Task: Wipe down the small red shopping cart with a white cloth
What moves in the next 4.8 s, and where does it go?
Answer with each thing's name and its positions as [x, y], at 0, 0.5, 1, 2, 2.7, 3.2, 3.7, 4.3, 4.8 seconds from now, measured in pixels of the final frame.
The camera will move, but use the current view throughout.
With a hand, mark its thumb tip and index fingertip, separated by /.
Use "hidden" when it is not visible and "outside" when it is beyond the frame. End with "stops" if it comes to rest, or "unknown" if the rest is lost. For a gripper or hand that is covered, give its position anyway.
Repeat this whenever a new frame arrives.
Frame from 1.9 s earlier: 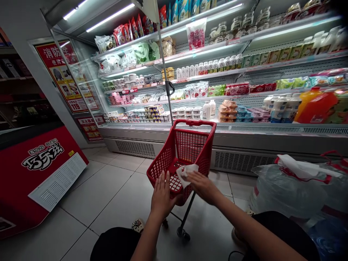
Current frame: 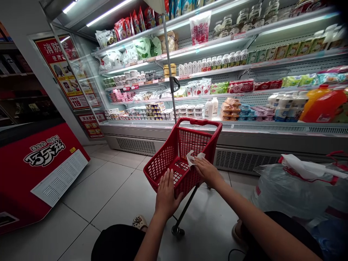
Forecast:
white cloth: [194, 158] [185, 170] [179, 179] [192, 159] [187, 166] [189, 164] [200, 153] [181, 178] [207, 148]
right hand: [195, 166]/[189, 161] [192, 178]/[182, 172] [183, 191]/[173, 182] [198, 167]/[190, 160] [196, 174]/[186, 167] [194, 174]/[188, 165] [208, 160]/[198, 153] [188, 188]/[176, 181] [211, 154]/[204, 149]

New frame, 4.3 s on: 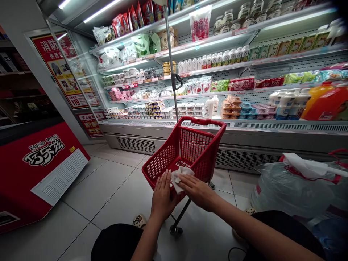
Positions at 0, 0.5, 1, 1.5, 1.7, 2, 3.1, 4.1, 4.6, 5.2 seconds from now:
small red shopping cart: [185, 157] [185, 158] [184, 158] [185, 158] [185, 158] [185, 157] [185, 157] [187, 157] [187, 157] [191, 154]
white cloth: [181, 178] [207, 147] [197, 157] [190, 163] [208, 146] [199, 154] [200, 156] [184, 178] [178, 182] [194, 182]
left hand: [175, 192]/[171, 172] [174, 192]/[171, 172] [174, 192]/[171, 172] [173, 191]/[170, 172] [174, 191]/[170, 172] [176, 191]/[173, 171] [176, 191]/[173, 172] [177, 193]/[172, 173] [174, 194]/[171, 171] [182, 186]/[187, 171]
right hand: [188, 188]/[176, 180] [211, 153]/[204, 148] [202, 165]/[194, 159] [193, 172]/[186, 168] [208, 156]/[201, 150] [200, 165]/[194, 159] [203, 166]/[196, 157] [195, 185]/[183, 178] [179, 202]/[168, 194] [196, 197]/[188, 184]

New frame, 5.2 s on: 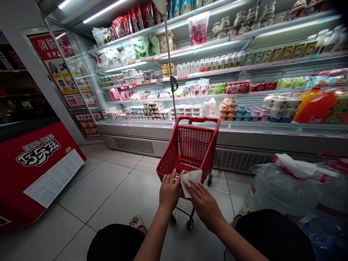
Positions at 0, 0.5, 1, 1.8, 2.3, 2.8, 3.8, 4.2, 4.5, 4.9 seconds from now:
small red shopping cart: [189, 154] [197, 157] [194, 157] [188, 155] [186, 158] [184, 159] [183, 161] stops
white cloth: [191, 181] [217, 178] [199, 183] [201, 179] [217, 176] [220, 181] [225, 182] [201, 172] [229, 185] [198, 170]
left hand: [180, 186]/[185, 171] [193, 188]/[193, 170] [184, 191]/[186, 171] [196, 201]/[199, 178] [191, 192]/[195, 173] [184, 184]/[192, 168] [191, 187]/[194, 168] [192, 185]/[194, 168] [190, 188]/[194, 170] [195, 186]/[194, 168]
right hand: [193, 196]/[185, 184] [214, 192]/[209, 179] [204, 196]/[194, 184] [203, 195]/[197, 182] [214, 190]/[210, 176] [223, 197]/[218, 182] [227, 198]/[224, 183] [203, 185]/[198, 172] [232, 202]/[225, 187] [200, 183]/[194, 171]

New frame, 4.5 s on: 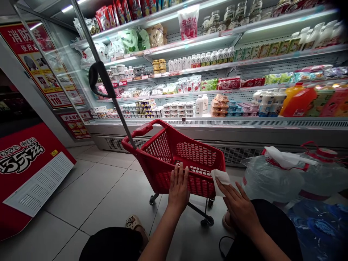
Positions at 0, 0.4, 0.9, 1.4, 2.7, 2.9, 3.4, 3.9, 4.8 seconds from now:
small red shopping cart: [177, 159] [178, 160] [181, 161] [184, 161] [184, 160] [185, 161] [185, 159] [184, 159] [187, 160]
white cloth: [220, 181] [191, 168] [208, 174] [191, 170] [203, 173] [195, 165] [186, 165] [184, 165] [162, 162]
left hand: [183, 186]/[187, 168] [188, 183]/[187, 166] [174, 176]/[175, 158] [176, 175]/[178, 158] [185, 177]/[186, 160] [195, 181]/[201, 167] [186, 175]/[183, 160] [168, 160]/[173, 148] [174, 175]/[174, 160]
right hand: [224, 197]/[217, 182] [193, 181]/[187, 169] [210, 189]/[206, 174] [196, 183]/[189, 170] [205, 190]/[199, 176] [194, 187]/[190, 172] [206, 187]/[201, 180] [192, 186]/[187, 172] [200, 186]/[197, 170]

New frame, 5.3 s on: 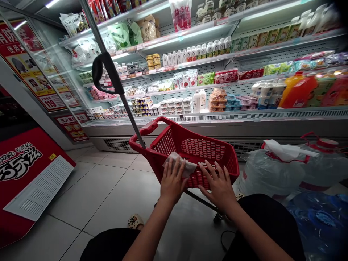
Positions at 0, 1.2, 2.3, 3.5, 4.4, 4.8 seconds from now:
small red shopping cart: [186, 155] [177, 158] [179, 159] [185, 156] [184, 155] [183, 154]
white cloth: [180, 165] [170, 169] [177, 177] [179, 175] [175, 186] [175, 182]
left hand: [185, 176]/[184, 160] [179, 181]/[175, 163] [177, 189]/[179, 168] [174, 192]/[180, 170] [185, 208]/[187, 186] [182, 202]/[189, 181]
right hand: [202, 182]/[201, 165] [193, 191]/[187, 172] [188, 201]/[187, 178] [205, 193]/[201, 173] [200, 199]/[196, 177] [201, 198]/[195, 176]

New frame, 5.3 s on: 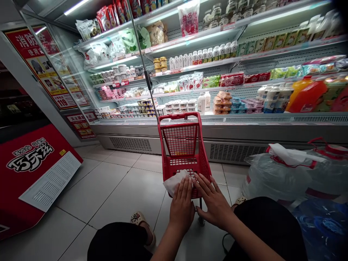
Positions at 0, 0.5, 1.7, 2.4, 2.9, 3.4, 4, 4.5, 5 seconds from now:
small red shopping cart: [184, 155] [179, 159] [175, 151] stops
white cloth: [177, 182] [166, 184] [163, 175] [174, 181] [190, 170] [184, 172] [196, 167] [180, 172] [195, 169]
left hand: [187, 202]/[192, 181] [175, 205]/[180, 184] [175, 188]/[171, 169] [169, 187]/[166, 165] [170, 185]/[169, 165] [168, 184]/[169, 165] [171, 186]/[171, 166] [169, 185]/[166, 166] [172, 185]/[170, 166]
right hand: [200, 202]/[193, 180] [192, 209]/[182, 186] [185, 189]/[179, 170] [182, 180]/[170, 173] [206, 173]/[193, 167] [191, 185]/[179, 182] [199, 179]/[187, 170] [178, 186]/[166, 179] [200, 179]/[188, 173]

